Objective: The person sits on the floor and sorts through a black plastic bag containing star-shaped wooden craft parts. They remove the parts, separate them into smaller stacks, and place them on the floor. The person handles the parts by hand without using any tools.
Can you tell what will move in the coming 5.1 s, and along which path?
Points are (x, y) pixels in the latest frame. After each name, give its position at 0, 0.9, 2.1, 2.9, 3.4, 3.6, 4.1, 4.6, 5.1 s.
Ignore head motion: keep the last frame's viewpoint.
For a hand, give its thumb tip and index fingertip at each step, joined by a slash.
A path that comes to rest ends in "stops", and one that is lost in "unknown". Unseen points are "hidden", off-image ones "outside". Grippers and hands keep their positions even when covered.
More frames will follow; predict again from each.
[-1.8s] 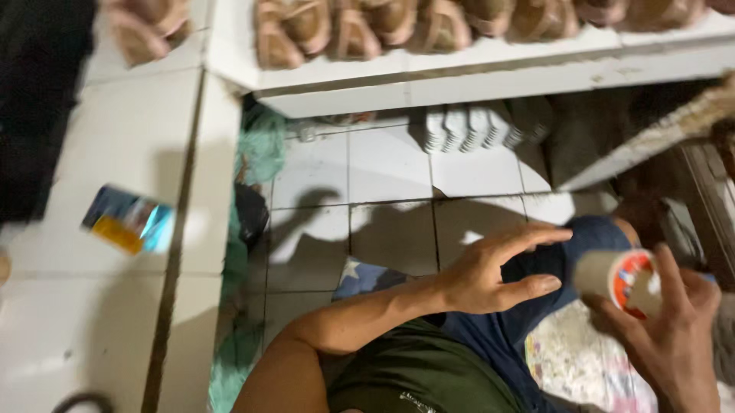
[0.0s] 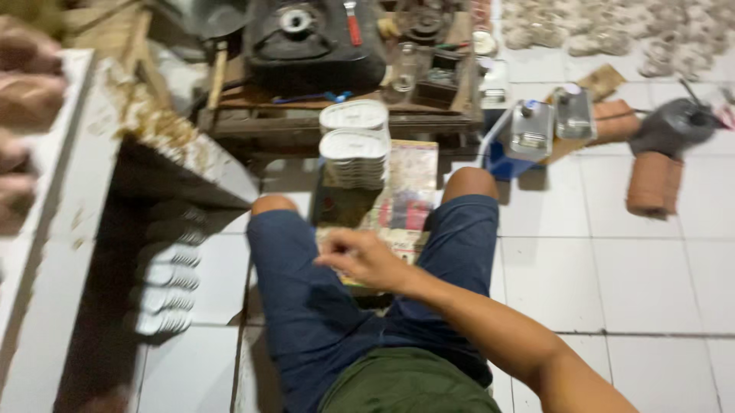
left hand: (95, 364)/(53, 359) (356, 101)/(363, 112) unknown
right hand: (323, 262)/(325, 257) (385, 37)/(380, 43) unknown

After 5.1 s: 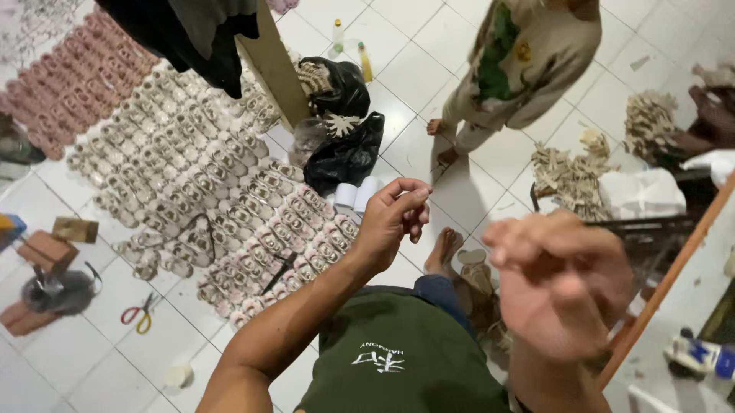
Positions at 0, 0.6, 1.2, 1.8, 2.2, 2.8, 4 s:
tied bundle of star-shaped pieces: (314, 77) (314, 77) (314, 77) (314, 77) (314, 77) (314, 77) (294, 82)
black plastic bag of parts: (341, 87) (341, 87) (341, 87) (329, 81) (322, 87) (327, 93) (328, 83)
left hand: (421, 194)/(423, 197) (410, 114)/(414, 115) (389, 102)/(388, 105) (375, 110)/(368, 108) (359, 110)/(354, 109) (375, 112)/(370, 109) (320, 105)/(307, 107)
right hand: (573, 288)/(550, 250) outside outside (323, 109)/(315, 99) (340, 117)/(335, 117) (314, 105)/(303, 98) (304, 70)/(304, 71)

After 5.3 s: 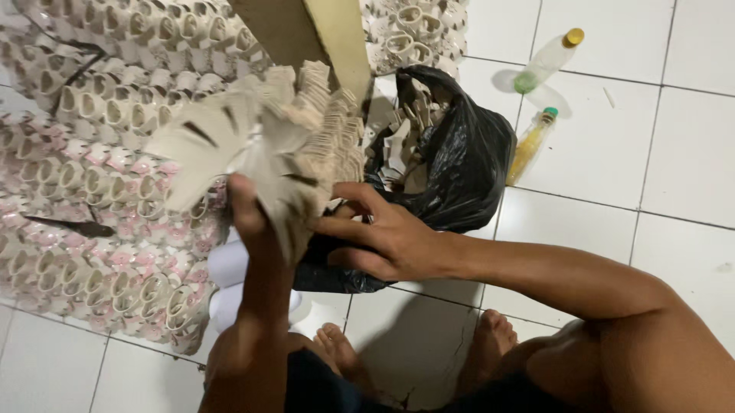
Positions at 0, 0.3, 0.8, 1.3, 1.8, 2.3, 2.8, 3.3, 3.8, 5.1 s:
tied bundle of star-shaped pieces: (270, 149) (198, 159) (225, 152) (222, 133) (319, 132) (345, 151) (336, 164) (337, 163) (309, 156) outside
black plastic bag of parts: (446, 155) (446, 155) (435, 139) (440, 148) (438, 167) (438, 167) (438, 167) (438, 167) (438, 167) (426, 155)
left hand: (245, 178)/(275, 158) (173, 175)/(201, 152) (251, 185)/(273, 170) (243, 180)/(260, 166) (271, 163)/(296, 146) (319, 148)/(327, 130) (315, 168)/(313, 144) (307, 156)/(315, 141) (259, 145)/(296, 148) outside
right hand: (342, 258)/(322, 227) (387, 168)/(372, 156) (414, 192)/(410, 183) (389, 214)/(390, 198) (428, 77)/(383, 84) (410, 109)/(379, 104) (401, 137)/(372, 119) (406, 129)/(385, 120) (406, 105)/(369, 117) (372, 175)/(367, 156)

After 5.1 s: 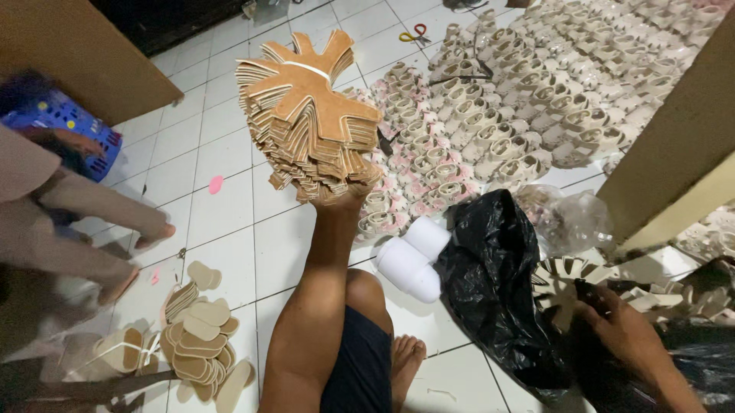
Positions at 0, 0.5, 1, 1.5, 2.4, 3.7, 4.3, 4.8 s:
tied bundle of star-shaped pieces: (310, 120) (328, 117) (437, 141) (401, 127) (452, 183) (497, 245) (312, 183) outside
black plastic bag of parts: (666, 350) (689, 365) (691, 354) (688, 350) (679, 362) (683, 378) hidden outside
left hand: (307, 150)/(331, 126) (323, 149)/(351, 126) (371, 132)/(409, 114) (339, 145)/(367, 122) (409, 191)/(437, 183) (429, 214)/(465, 220) (191, 133)/(272, 125) outside
right hand: (582, 308)/(592, 292) (585, 315)/(597, 298) (618, 345)/(625, 345) (616, 351)/(618, 342) outside outside unknown

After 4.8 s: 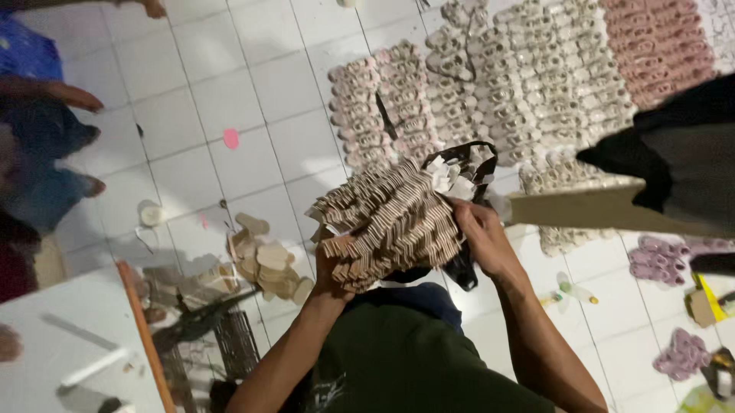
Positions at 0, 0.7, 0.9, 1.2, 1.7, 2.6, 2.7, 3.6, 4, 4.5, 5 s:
tied bundle of star-shaped pieces: (385, 227) outside outside outside outside outside outside outside outside outside outside
black plastic bag of parts: (454, 206) (361, 38) outside outside outside outside outside outside outside outside outside
left hand: (330, 223)/(361, 216) outside outside outside outside outside outside outside outside outside outside
right hand: (462, 214)/(450, 207) outside outside outside outside outside outside outside outside outside outside

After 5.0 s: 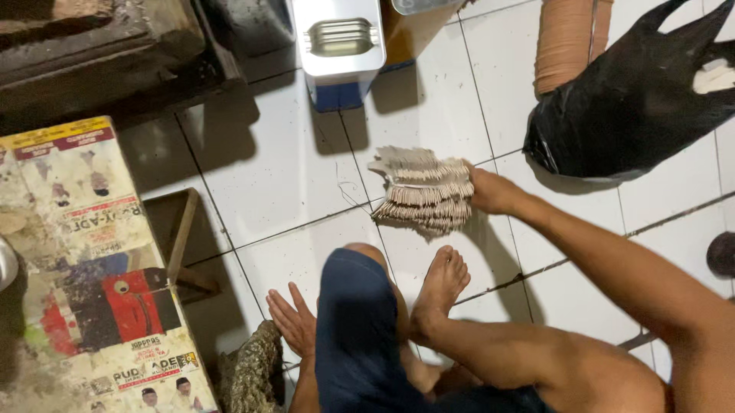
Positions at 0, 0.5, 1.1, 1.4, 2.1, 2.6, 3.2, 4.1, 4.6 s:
tied bundle of star-shaped pieces: (423, 192) (416, 188) (441, 168) (459, 199) (468, 205) (434, 192) (398, 186) (419, 190) (426, 194)
left hand: (321, 296)/(288, 283) (328, 309)/(296, 292) (258, 283)/(257, 237) (448, 225)/(399, 155) (458, 263)/(447, 229) (390, 212)/(395, 195) (403, 203)/(386, 186) (417, 209)/(408, 190) (418, 214)/(424, 198)
right hand: (460, 201)/(461, 162) (424, 197)/(428, 152) (474, 191)/(471, 148) (514, 231)/(493, 175) (470, 196)/(449, 195) (445, 182)/(420, 180) (454, 205)/(461, 186) (449, 206)/(447, 206) (440, 215)/(439, 220)

